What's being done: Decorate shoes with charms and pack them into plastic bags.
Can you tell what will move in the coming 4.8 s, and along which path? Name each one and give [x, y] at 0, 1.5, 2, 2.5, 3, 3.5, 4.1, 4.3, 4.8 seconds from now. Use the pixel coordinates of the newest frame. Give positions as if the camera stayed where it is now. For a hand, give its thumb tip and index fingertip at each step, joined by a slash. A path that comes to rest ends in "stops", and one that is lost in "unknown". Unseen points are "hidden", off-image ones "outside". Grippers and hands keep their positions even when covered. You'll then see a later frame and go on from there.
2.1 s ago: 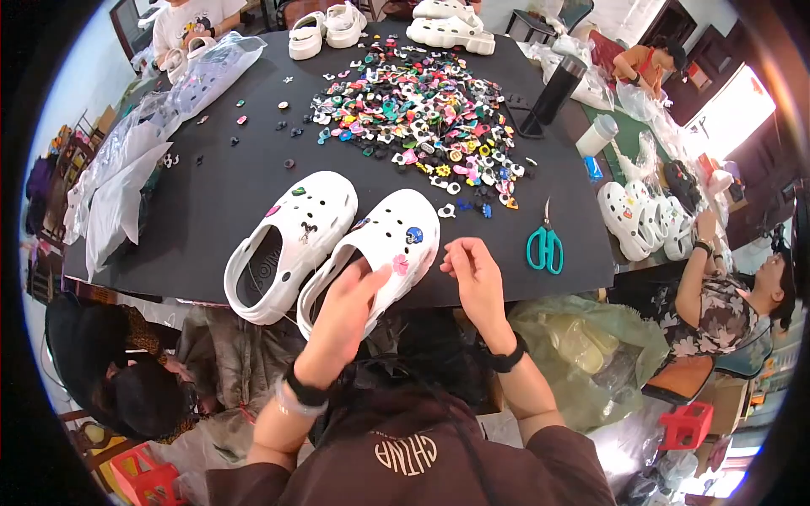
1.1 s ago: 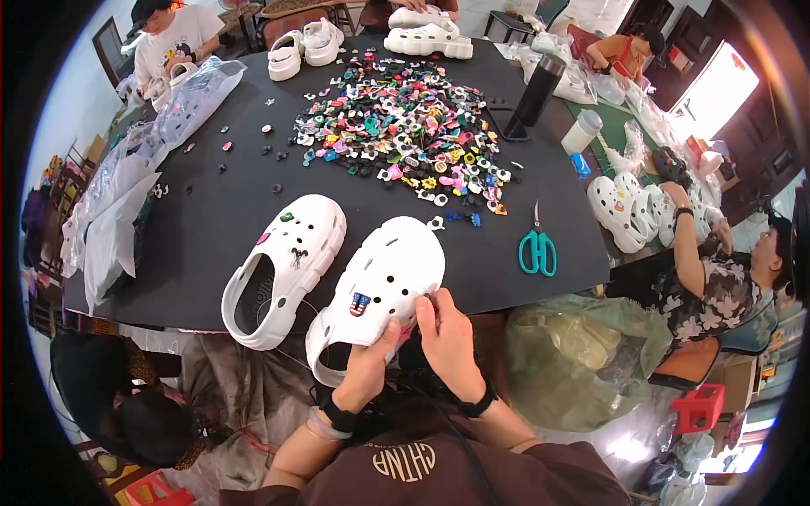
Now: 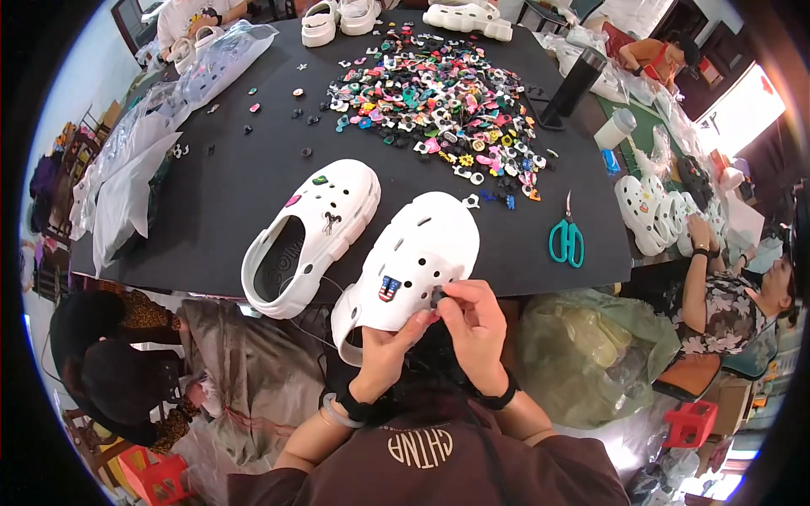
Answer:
white clog with flag, blue and pink charms: [409, 272] [405, 269] [398, 259] [389, 253] [403, 248] stops
white clog with green and pink charms: [311, 234] [311, 234] [311, 234] [314, 218] [322, 235] stops
round blue charm: [438, 297] [420, 286] [412, 213] stops
left hand: [422, 314]/[414, 287] [423, 311]/[413, 285] [350, 320]/[334, 286] [300, 275]/[294, 269] [337, 294]/[310, 280] [353, 293]/[325, 280] [359, 303]/[327, 284] [355, 302]/[327, 281] [354, 306]/[323, 287]
right hand: [445, 301]/[447, 288] [423, 285]/[476, 232] [446, 284]/[461, 254] [386, 314]/[420, 259] [479, 294]/[480, 260] [557, 118]/[571, 113] [526, 118]/[557, 118] [529, 122]/[560, 122] [527, 126]/[559, 122]

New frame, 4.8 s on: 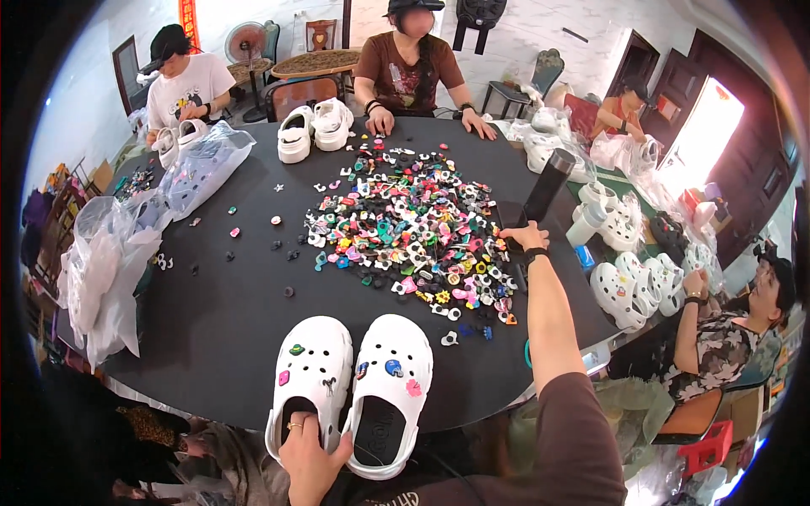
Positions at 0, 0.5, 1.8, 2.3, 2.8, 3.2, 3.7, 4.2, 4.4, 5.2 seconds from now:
white clog with flag, blue and pink charms: [389, 390] [389, 390] [419, 392] [490, 370] [504, 381] [531, 383] [609, 416] [700, 263] [652, 246] hidden
white clog with green and pink charms: [310, 386] [311, 385] [336, 394] [411, 399] [418, 397] [472, 395] [581, 402] [716, 224] [635, 208] hidden
left hand: [348, 440]/[317, 424] [347, 436]/[318, 420] [362, 440]/[355, 434] [418, 440]/[413, 424] [385, 434]/[375, 404] [444, 474]/[424, 430] [377, 384]/[370, 360] [395, 378]/[391, 362] [373, 385]/[367, 369] [392, 382]/[384, 365]
right hand: [500, 236]/[531, 224] [540, 237]/[549, 230] [431, 467]/[448, 412] [498, 410]/[524, 379] [425, 455]/[479, 406] [441, 442]/[483, 415] [553, 438]/[562, 415] [721, 269]/[721, 267] [621, 277]/[615, 271] [496, 378]/[494, 372]

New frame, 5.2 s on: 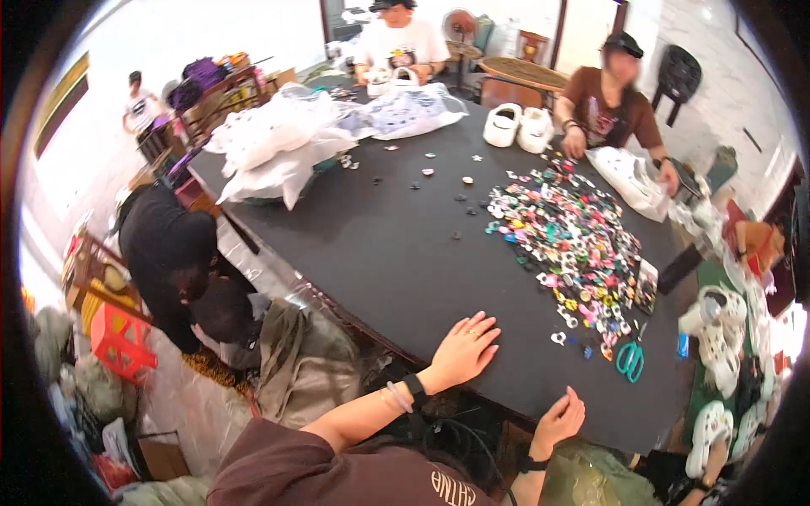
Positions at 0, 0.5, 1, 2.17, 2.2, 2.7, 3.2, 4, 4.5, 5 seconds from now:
white clog with cupcake and red charms: hidden hidden hidden [417, 291] [423, 291] [418, 315] [419, 314] [407, 307] [421, 358] [430, 409]
white clog with daisy and brown charms: hidden hidden hidden [483, 267] [485, 270] [482, 279] [487, 274] [480, 277] [484, 317] [482, 357]
clear plastic bag: [272, 137] [272, 137] [269, 127] [460, 298] [465, 299] [463, 310] [461, 311] [473, 320] [437, 334] [354, 309]
left hand: [494, 348]/[498, 330] [435, 307]/[440, 286] [308, 145]/[308, 140] [439, 399]/[448, 399] [444, 409]/[452, 410] [399, 373]/[408, 359] [369, 351]/[371, 335] [341, 337]/[336, 319] [301, 283]/[342, 274] [284, 303]/[288, 288]
right hand: [570, 396]/[570, 390] [571, 395]/[573, 388] [571, 397]/[572, 391] [569, 392]/[569, 385] [568, 391]/[568, 384] [504, 393]/[502, 383] [470, 352]/[494, 319] [448, 314]/[474, 286] [471, 401]/[477, 372] [489, 433]/[487, 408]

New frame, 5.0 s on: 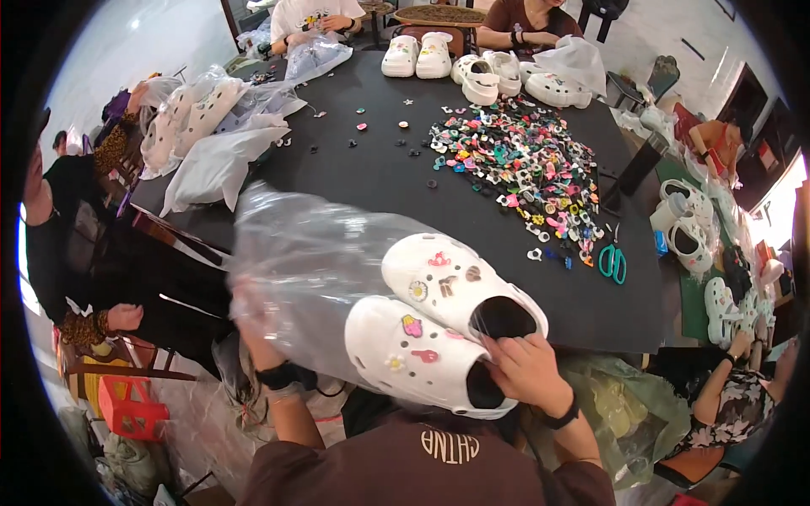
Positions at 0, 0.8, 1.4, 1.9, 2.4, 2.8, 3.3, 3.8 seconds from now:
white clog with cupcake and red charms: [428, 358] [441, 258] stops
white clog with daisy and brown charms: [463, 291] [500, 227] stops
clear plastic bag: [323, 278] [461, 331] [767, 297] [769, 313] [769, 313] [769, 313] hidden hidden
left hand: [255, 296]/[254, 280] [359, 397]/[375, 381] [361, 328]/[378, 323] [403, 335]/[415, 339] [409, 362]/[417, 361] [415, 385]/[421, 382] [379, 396]/[378, 387] [349, 402]/[349, 396]
right hand: [494, 366]/[484, 340] [429, 373]/[431, 328] [710, 335]/[709, 328] [622, 342]/[623, 334] [536, 353]/[535, 343] [504, 383]/[501, 375] [477, 399]/[469, 403] [409, 396]/[402, 409]

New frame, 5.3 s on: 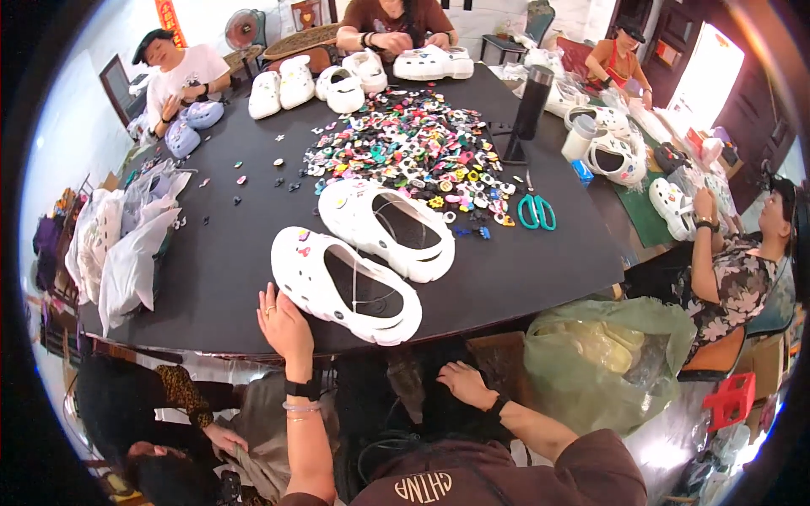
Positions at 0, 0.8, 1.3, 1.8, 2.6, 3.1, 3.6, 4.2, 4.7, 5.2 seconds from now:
left hand: [284, 299]/[280, 289] [291, 298]/[286, 287] [293, 302]/[289, 291] [289, 283]/[281, 274] [311, 417]/[312, 406] [349, 440]/[345, 441] [354, 424]/[360, 432] [349, 416]/[354, 414] [346, 428]/[337, 421] outside
right hand: [439, 383]/[440, 379] [407, 473]/[381, 467] [418, 473]/[412, 471] [410, 474]/[405, 467] [410, 463]/[396, 461] [426, 443]/[428, 442] [409, 448]/[401, 429] [391, 435]/[387, 420] [425, 417]/[423, 414] unknown

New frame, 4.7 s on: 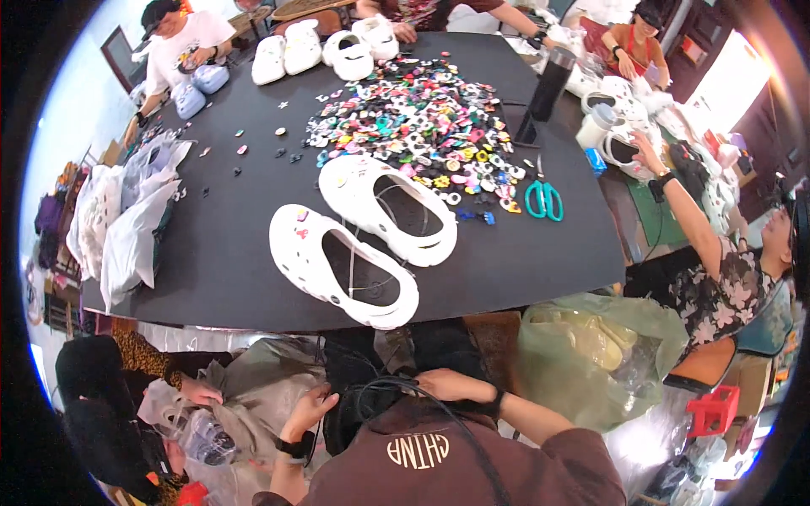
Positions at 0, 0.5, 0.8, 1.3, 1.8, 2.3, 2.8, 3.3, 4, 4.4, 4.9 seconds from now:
left hand: [339, 400]/[331, 390] [324, 498]/[319, 492] outside [331, 501]/[327, 496] [317, 450]/[313, 445] [305, 422]/[301, 416] [287, 413]/[283, 407] [278, 415]/[274, 409] [305, 455]/[304, 450] [302, 437]/[301, 431] [364, 411]/[343, 381]

